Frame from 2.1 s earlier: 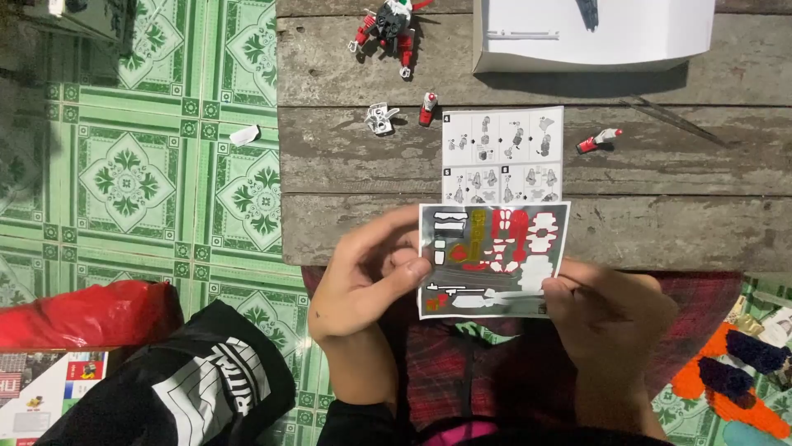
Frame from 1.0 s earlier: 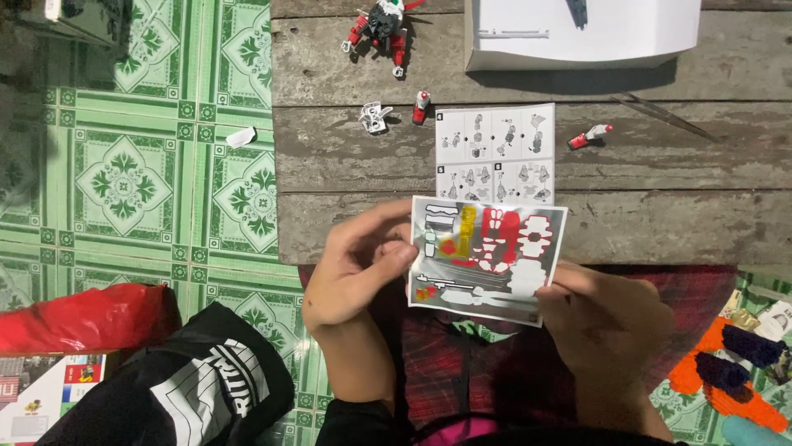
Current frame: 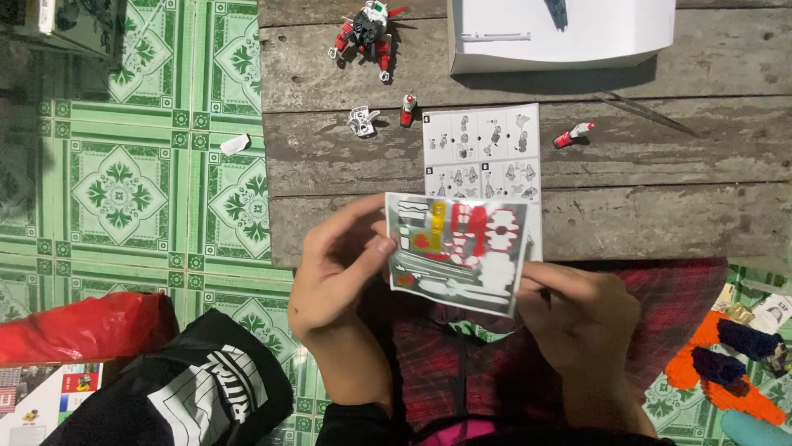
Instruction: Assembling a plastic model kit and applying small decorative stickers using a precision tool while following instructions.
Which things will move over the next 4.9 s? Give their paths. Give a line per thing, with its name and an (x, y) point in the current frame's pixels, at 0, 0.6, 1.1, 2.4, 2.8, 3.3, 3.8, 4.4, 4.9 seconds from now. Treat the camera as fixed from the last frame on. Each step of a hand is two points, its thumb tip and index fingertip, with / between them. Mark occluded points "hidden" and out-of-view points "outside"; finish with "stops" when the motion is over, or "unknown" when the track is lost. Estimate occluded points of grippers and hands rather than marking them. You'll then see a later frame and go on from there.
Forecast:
colorful sticker sheet: (455, 253) (345, 214) (338, 196) (344, 187) stops
white model waist piece: (363, 120) (363, 120) (363, 120) (363, 120) (363, 120) (363, 120) (363, 120) (345, 111) (312, 105)
left hand: (389, 249)/(396, 202) (305, 230)/(293, 189) (293, 215)/(272, 187) (419, 219)/(418, 203) (442, 213)/(436, 202) (358, 206)/(359, 195) (336, 159)/(326, 129) (352, 134)/(326, 102) (326, 119)/(320, 81)
right hand: (520, 296)/(521, 269) (530, 245)/(536, 232) (522, 211)/(540, 209) (542, 202)/(549, 197) (560, 202)/(555, 201) (556, 206)/(554, 205) (549, 206)/(550, 214) (626, 127)/(633, 111) (583, 139)/(582, 119)

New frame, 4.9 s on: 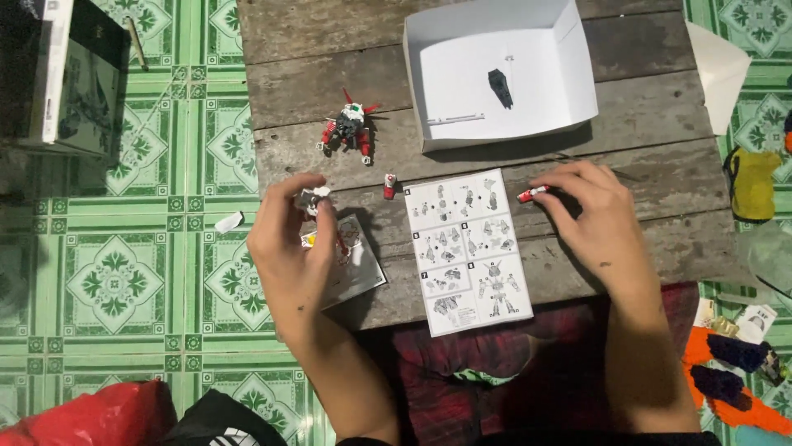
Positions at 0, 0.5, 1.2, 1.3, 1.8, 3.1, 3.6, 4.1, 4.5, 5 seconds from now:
red and white robot model body: (349, 128) (349, 128) (349, 128) (349, 128) (349, 132) (477, 255) (484, 266) (481, 263) (477, 253) (478, 255)
white model waist piece: (314, 199) (362, 210) (359, 221) (323, 217) (318, 207) (428, 240) (438, 247) (440, 243) (432, 235) (429, 237)
red and white model leg: (532, 193) (539, 225) (525, 194) stops
left hand: (326, 208)/(320, 181) (371, 237)/(360, 178) (381, 240)/(361, 205) (344, 238)/(322, 195) (333, 235)/(302, 194) (438, 264)/(417, 236) (448, 267)/(433, 244) (452, 262)/(433, 238) (448, 254)/(429, 228) (449, 255)/(434, 226)
right hand: (541, 198)/(536, 182) (546, 228)/(532, 203) (537, 205)/(538, 163) (546, 195)/(545, 157) (386, 115)/(345, 103) (489, 261)/(478, 221) (493, 269)/(489, 231) (494, 264)/(488, 226) (498, 254)/(501, 218) (499, 255)/(505, 219)

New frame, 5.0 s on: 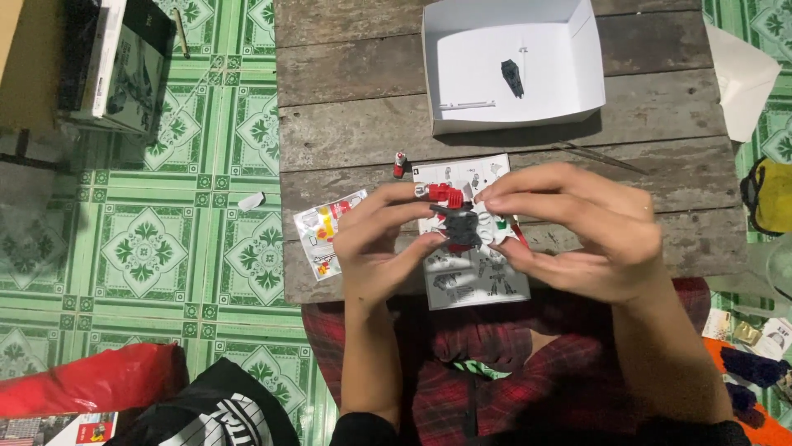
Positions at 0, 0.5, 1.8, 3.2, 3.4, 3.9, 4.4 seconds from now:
red and white robot model body: (465, 224) (476, 227) (484, 214) (492, 207) (483, 208) (474, 201) (473, 195)
left hand: (447, 241)/(433, 211) (449, 243)/(445, 207) (475, 246)/(459, 200) (460, 252)/(441, 205) (457, 246)/(447, 210) (458, 240)/(445, 208) (457, 233)/(435, 164)
right hand: (495, 243)/(501, 204) (481, 254)/(472, 210) (474, 244)/(483, 181) (500, 243)/(539, 189) (504, 239)/(519, 195) (502, 229)/(504, 181) (504, 213)/(495, 171)

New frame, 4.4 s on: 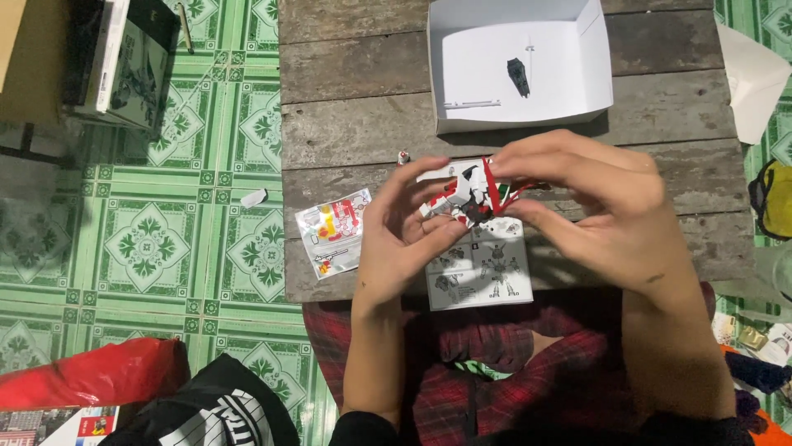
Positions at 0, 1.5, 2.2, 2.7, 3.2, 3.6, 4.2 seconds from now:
red and white robot model body: (475, 195) (443, 185) (430, 187) (442, 202) (456, 229) (465, 231) (464, 242)
white model waist piece: hidden (476, 192) (457, 192) (470, 213) (478, 242) (483, 245) (483, 254)
red and white model leg: hidden (530, 183) (509, 228) (521, 238) (509, 258) (512, 261) (506, 272)
left hand: (460, 232)/(439, 162) (451, 216)/(422, 171) (431, 215)/(416, 169) (444, 232)/(429, 190) (445, 246)/(450, 211) (457, 254)/(455, 217) (455, 263)/(453, 226)
right hand: (508, 212)/(499, 169) (532, 184)/(535, 180) (534, 215)/(528, 215) (535, 256)/(522, 224) (525, 279)/(535, 253) (514, 270)/(530, 256) (529, 284)/(524, 264)

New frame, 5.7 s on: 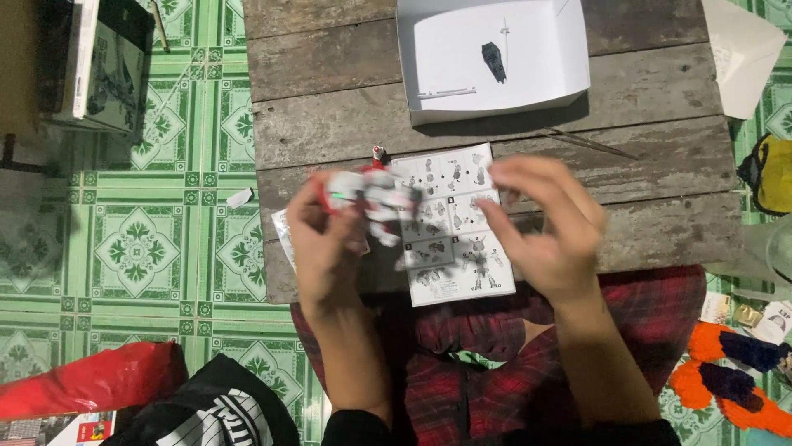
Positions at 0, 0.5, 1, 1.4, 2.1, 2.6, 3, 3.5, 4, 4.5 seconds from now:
red and white robot model body: (364, 198) (323, 182) (372, 182) (349, 177) (329, 188) (391, 190) (419, 187) (430, 190) stops
white model waist piece: (386, 198) (344, 180) (396, 183) (372, 174) (345, 186) (407, 193) (438, 189) (448, 193) (453, 201) (448, 200)
red and white model leg: (403, 199) (365, 172) (423, 181) (398, 169) (362, 174) (427, 189) (460, 176) (473, 181) stops
red and white model leg: (377, 156) (395, 161) (412, 166) (428, 171) (410, 184) (439, 220) (453, 212) (471, 211) (480, 213) (470, 215)
left hand: (365, 208)/(355, 179) (310, 196)/(310, 172) (392, 203)/(361, 173) (360, 198)/(330, 173) (320, 205)/(327, 160) (395, 214)/(392, 162) (420, 213)/(404, 163) (436, 217)/(420, 164) (443, 225)/(424, 170) (437, 223)/(421, 171)
right hand: (481, 195)/(491, 174) (391, 169)/(375, 139) (394, 209)/(397, 166) (387, 193)/(383, 137) (414, 183)/(395, 169) (439, 221)/(443, 200) (469, 215)/(475, 207) (489, 209)/(494, 206) (486, 211)/(506, 197) (478, 216)/(490, 215)

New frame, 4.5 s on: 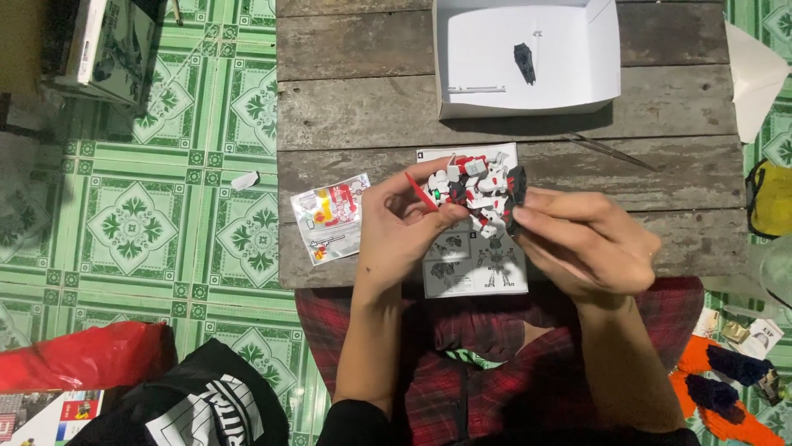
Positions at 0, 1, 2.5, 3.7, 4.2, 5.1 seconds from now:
red and white robot model body: (460, 190) (470, 196) (360, 101) (355, 115) stops
red and white model leg: (505, 182) (519, 190) hidden hidden hidden hidden
left hand: (464, 217)/(451, 164) (477, 227)/(464, 167) (361, 139)/(358, 74) (358, 149)/(350, 86) (358, 146)/(354, 81) (357, 144)/(350, 91)
right hand: (508, 212)/(523, 212) (520, 212)/(545, 208) (403, 153)/(385, 123) (406, 153)/(386, 132) (404, 153)/(396, 138) (408, 151)/(393, 135)

